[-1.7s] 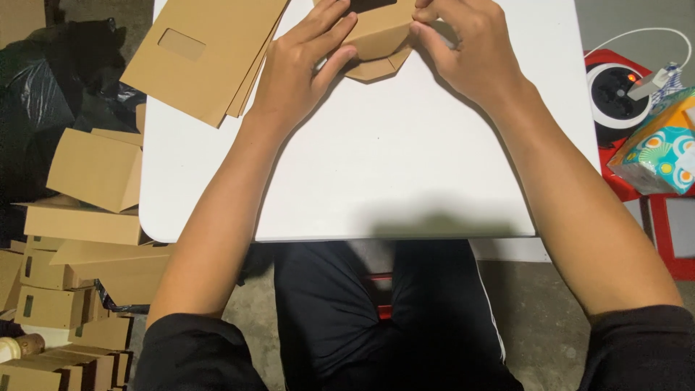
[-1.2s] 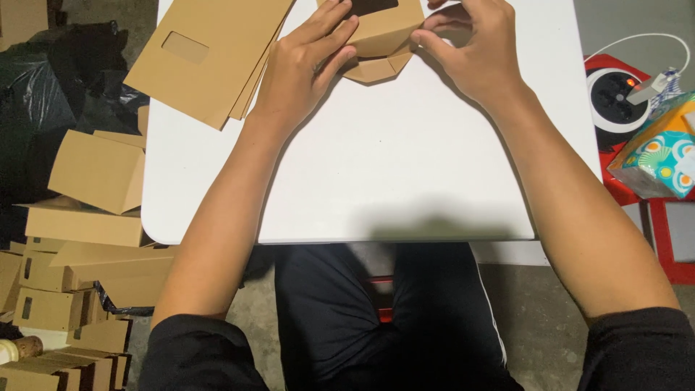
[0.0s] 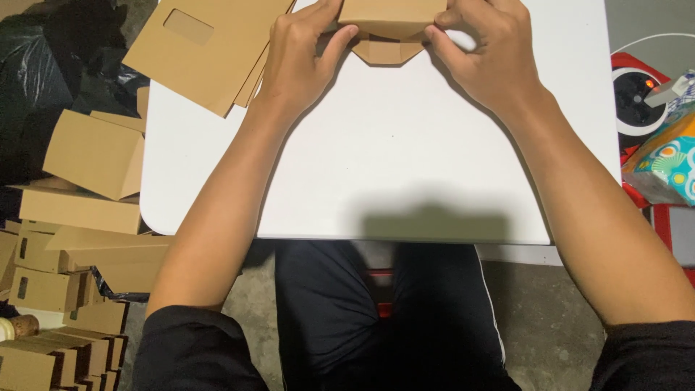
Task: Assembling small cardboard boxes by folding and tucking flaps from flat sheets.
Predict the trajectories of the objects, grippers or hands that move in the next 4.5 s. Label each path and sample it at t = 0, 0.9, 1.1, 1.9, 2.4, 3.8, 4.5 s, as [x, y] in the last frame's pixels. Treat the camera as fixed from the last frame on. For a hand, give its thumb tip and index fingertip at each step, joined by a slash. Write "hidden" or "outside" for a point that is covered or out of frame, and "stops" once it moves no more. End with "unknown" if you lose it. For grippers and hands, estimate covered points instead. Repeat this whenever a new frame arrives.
brown cardboard box with window: [391, 20] [390, 18] [388, 19] [392, 15] [393, 12] [409, 7] [424, 15]
left hand: [351, 24]/[341, 23] [355, 32]/outside [353, 30]/outside [363, 48]/[351, 14] [364, 44]/outside [381, 58]/[388, 6] [375, 61]/[399, 13]
right hand: [433, 26]/[443, 30] [432, 27]/[440, 34] [430, 29]/[439, 35] [433, 27]/[441, 37] [433, 26]/[443, 36] [392, 47]/[398, 46] [381, 50]/[385, 49]

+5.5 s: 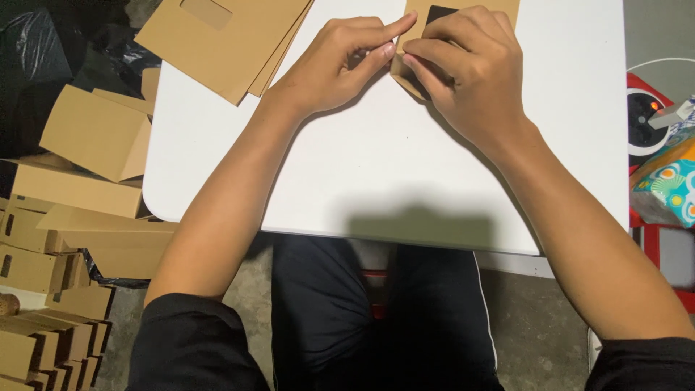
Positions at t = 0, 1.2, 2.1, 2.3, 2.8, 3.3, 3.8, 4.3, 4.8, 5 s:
brown cardboard box with window: [456, 15] outside [444, 7] [440, 5] [429, 3] [436, 3] [425, 17] [425, 19] [427, 14] [428, 13]
left hand: [390, 45]/[417, 18] [383, 45]/[415, 15] [398, 45]/outside [409, 72]/outside [402, 40]/outside [394, 27]/outside [392, 34]/outside [387, 42]/[389, 12] [385, 23]/outside [379, 7]/[380, 11]
right hand: [405, 47]/[412, 55] [408, 38]/[419, 40] [451, 44]/outside [451, 36]/outside [432, 47]/outside [436, 50]/[420, 33] [436, 43]/outside [432, 61]/[456, 14] [450, 44]/[450, 11] [445, 47]/[442, 14]

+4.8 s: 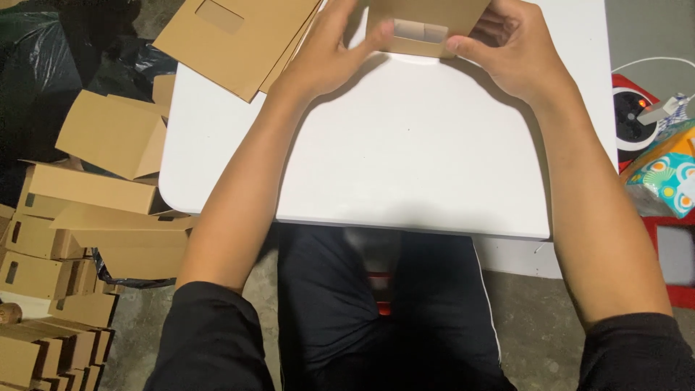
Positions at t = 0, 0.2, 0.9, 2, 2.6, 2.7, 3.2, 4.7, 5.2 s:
brown cardboard box with window: [425, 15] [426, 14] outside outside outside outside outside [415, 10] [419, 27]
left hand: [387, 23]/outside [382, 8]/[382, 13] [342, 12]/[345, 10] [361, 34]/outside [365, 36]/outside [364, 37]/outside [370, 42]/outside [380, 56]/outside [404, 88]/[402, 26]
right hand: [447, 42]/[446, 13] [442, 45]/[439, 16] [438, 66]/outside [428, 64]/outside [450, 63]/outside [449, 62]/outside [462, 65]/[448, 10] [447, 78]/[449, 1] [423, 85]/[472, 2]

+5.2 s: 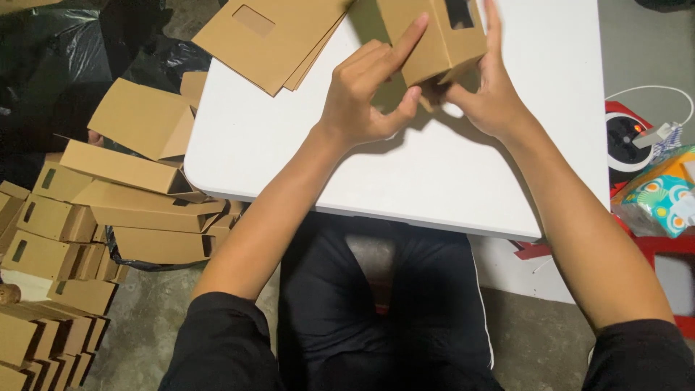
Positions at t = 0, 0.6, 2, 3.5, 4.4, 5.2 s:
brown cardboard box with window: [432, 33] [425, 37] [431, 29] [438, 32] [432, 37] [453, 43]
left hand: [416, 84]/[419, 27] [405, 61]/[417, 26] [422, 27]/[435, 7] [427, 28]/[441, 18] [420, 28]/[430, 17] [406, 31]/[414, 20]
right hand: [433, 86]/[479, 16] [438, 78]/[440, 29] [452, 23]/[445, 15] [459, 40]/[455, 20] [449, 62]/[452, 48] [403, 68]/[445, 38]

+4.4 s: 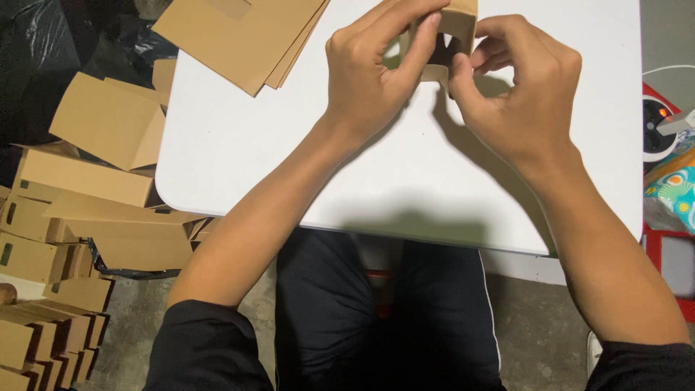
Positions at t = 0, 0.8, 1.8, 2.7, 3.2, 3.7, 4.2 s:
brown cardboard box with window: [445, 28] [472, 36] [466, 18] [470, 7] [466, 7] outside [485, 12]
left hand: [431, 19]/[445, 5] [412, 20]/[422, 5] [431, 34]/[444, 3] [422, 30]/[436, 10] [402, 51]/outside [452, 70]/outside [401, 135]/[413, 123]
right hand: [464, 58]/[470, 42] [408, 69]/[463, 32] [478, 33]/[473, 17] [487, 26]/outside [443, 58]/outside [472, 70]/outside [425, 123]/outside

